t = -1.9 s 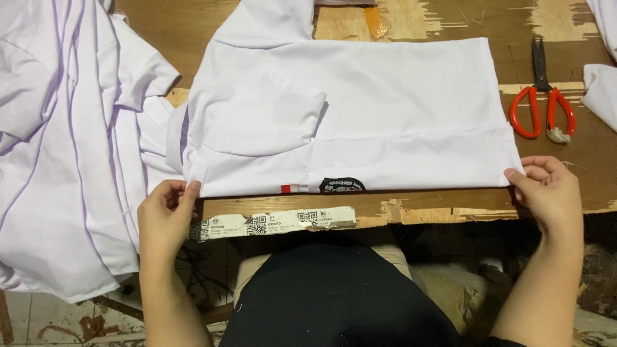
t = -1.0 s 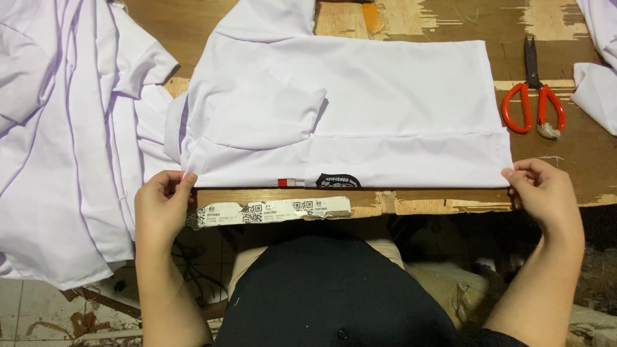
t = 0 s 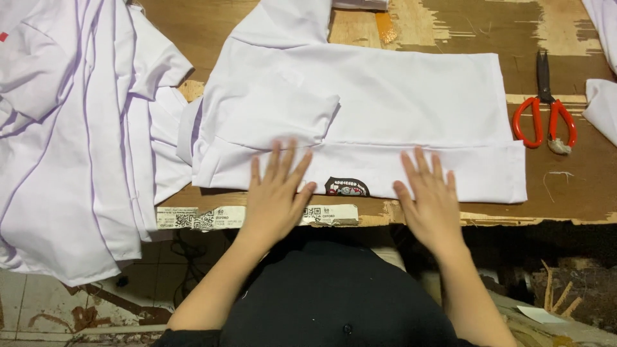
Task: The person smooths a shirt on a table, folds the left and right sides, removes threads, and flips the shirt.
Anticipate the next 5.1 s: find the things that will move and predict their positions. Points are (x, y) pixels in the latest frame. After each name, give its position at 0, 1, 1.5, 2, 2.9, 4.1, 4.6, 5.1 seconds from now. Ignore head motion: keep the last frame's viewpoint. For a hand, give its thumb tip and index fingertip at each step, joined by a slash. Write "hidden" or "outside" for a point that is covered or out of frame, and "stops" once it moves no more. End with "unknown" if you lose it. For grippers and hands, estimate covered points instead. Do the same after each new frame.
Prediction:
left hand: (317, 183)/(311, 153) (278, 185)/(267, 150) (376, 209)/(386, 195) (387, 194)/(389, 189) (347, 186)/(333, 144) (271, 185)/(245, 147) (263, 184)/(231, 148) (264, 184)/(233, 148)
right hand: (393, 181)/(402, 155) (481, 174)/(505, 156) (395, 202)/(395, 198) (407, 195)/(404, 193) (414, 196)/(399, 189) (523, 177)/(550, 173) (505, 169)/(523, 138) (505, 160)/(502, 154)

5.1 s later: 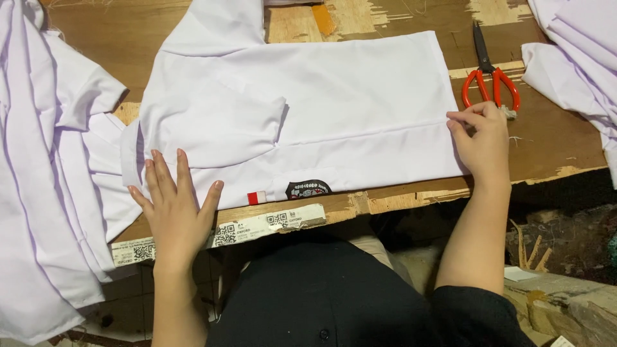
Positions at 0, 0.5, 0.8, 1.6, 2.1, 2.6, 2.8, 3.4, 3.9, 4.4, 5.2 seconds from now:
white short-sleeved shirt with black badge: (296, 120) (297, 121) (296, 120) (296, 116) (292, 113) (289, 108) (291, 109) (298, 105) (302, 105) stops
left hand: (219, 183)/(180, 151) (218, 185)/(181, 153) (208, 180)/(176, 155) (151, 185)/(151, 176) (250, 168)/(243, 138) (146, 136)/(195, 137) (184, 129)/(204, 142) (198, 135)/(204, 138) (196, 127)/(198, 126) (188, 121)/(179, 109) (190, 117)/(196, 109)
right hand: (451, 121)/(448, 116) (468, 115)/(469, 112) (463, 121)/(463, 124) (441, 103)/(444, 96) (230, 98)/(247, 76) (239, 148)/(223, 142) (253, 184)/(243, 176) (252, 121)/(266, 140) (280, 146)/(278, 136) (279, 130)/(283, 135) (278, 122)/(277, 121)

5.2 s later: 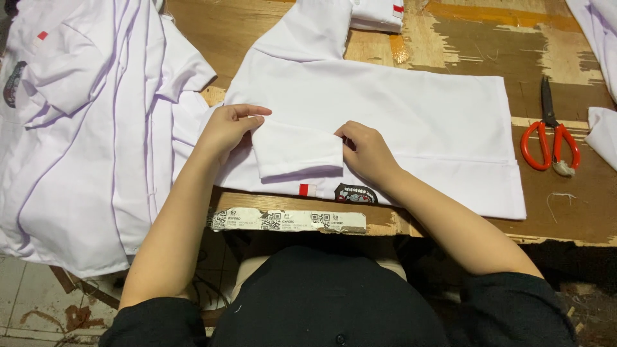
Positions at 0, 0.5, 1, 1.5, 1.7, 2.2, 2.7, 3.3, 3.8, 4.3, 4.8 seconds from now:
white short-sleeved shirt with black badge: (362, 128) (359, 128) (350, 129) (349, 133) (352, 136) (356, 139) (359, 142) (364, 153) (359, 157) (354, 154) (362, 155)
left hand: (261, 121)/(267, 115) (269, 135)/(261, 119) (262, 160)/(252, 126) (295, 160)/(276, 129) (297, 168)/(268, 130) (288, 89)/(270, 66) (275, 44)/(251, 43) (253, 90)/(255, 88) (248, 142)/(249, 143) (241, 133)/(239, 125) (242, 145)/(243, 138)
right hand: (336, 141)/(335, 140) (347, 128)/(348, 136) (326, 151)/(325, 129) (300, 186)/(298, 146) (303, 187)/(306, 142) (412, 109)/(417, 87) (488, 96)/(491, 85) (532, 138)/(539, 134) (518, 159)/(521, 159) (456, 117)/(447, 118) (311, 96)/(312, 81)

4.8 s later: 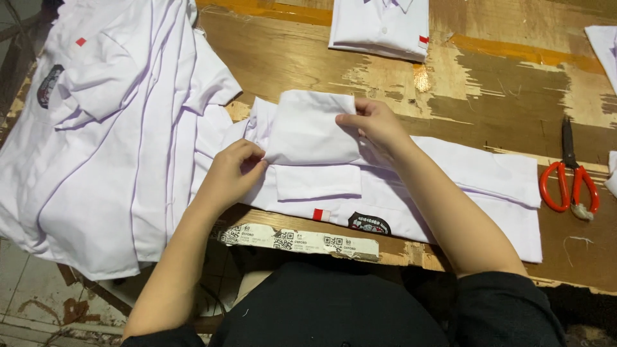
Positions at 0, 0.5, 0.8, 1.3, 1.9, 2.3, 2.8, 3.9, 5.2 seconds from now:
left hand: (263, 164)/(265, 157) (263, 114)/(250, 143) (265, 111)/(265, 125) (261, 115)/(257, 119) (258, 110)/(257, 123) (258, 107)/(256, 118) (249, 109)/(249, 120) (253, 113)/(258, 108) (260, 101)/(254, 110)
right hand: (335, 121)/(337, 106) (390, 200)/(378, 180) (524, 186)/(526, 200) (523, 180)/(537, 190) (525, 165)/(529, 179) (534, 170)/(536, 182) (531, 179)/(530, 193) (535, 154)/(534, 172) (532, 146)/(540, 159)

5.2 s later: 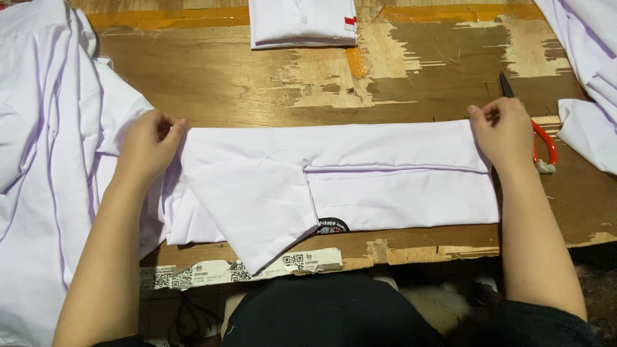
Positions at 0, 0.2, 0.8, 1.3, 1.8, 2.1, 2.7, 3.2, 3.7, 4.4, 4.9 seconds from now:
white short-sleeved shirt with black badge: (331, 177) (332, 176) (334, 173) (335, 178) (343, 165) (337, 172) (338, 174) (338, 175) (339, 172) (337, 171) (333, 176)
left hand: (181, 122)/(179, 131) (194, 138)/(186, 130) (183, 145)/(169, 119) (231, 198)/(211, 174) (179, 135)/(178, 124) (208, 143)/(201, 129) (175, 142)/(184, 132) (175, 143)/(183, 137) (176, 144)/(196, 129) (287, 194)/(256, 149) (222, 161)/(210, 138)
right hand: (472, 108)/(483, 119) (481, 128)/(494, 138) (468, 127)/(494, 126) (473, 129)/(482, 116) (481, 120)/(487, 114) (480, 121)/(482, 115) (484, 121)/(487, 116) (485, 125)/(490, 116) (483, 121)/(487, 115) (276, 153)/(277, 152) (316, 93)/(313, 93)

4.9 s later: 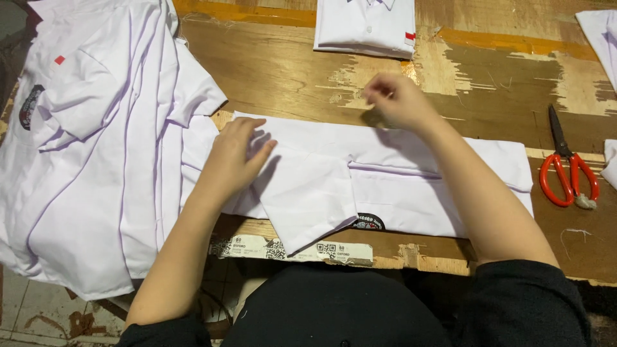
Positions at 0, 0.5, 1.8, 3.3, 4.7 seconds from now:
white short-sleeved shirt with black badge: (371, 177) (370, 178) (369, 173) (386, 184) (365, 164)
left hand: (273, 145)/(266, 122) (305, 185)/(281, 138) (245, 111)/(240, 97) (274, 208)/(300, 191) (270, 102)/(255, 105)
right hand: (368, 96)/(365, 96) (315, 153)/(312, 148) (525, 145)/(531, 151) (369, 217)/(344, 199) (491, 111)/(501, 131)

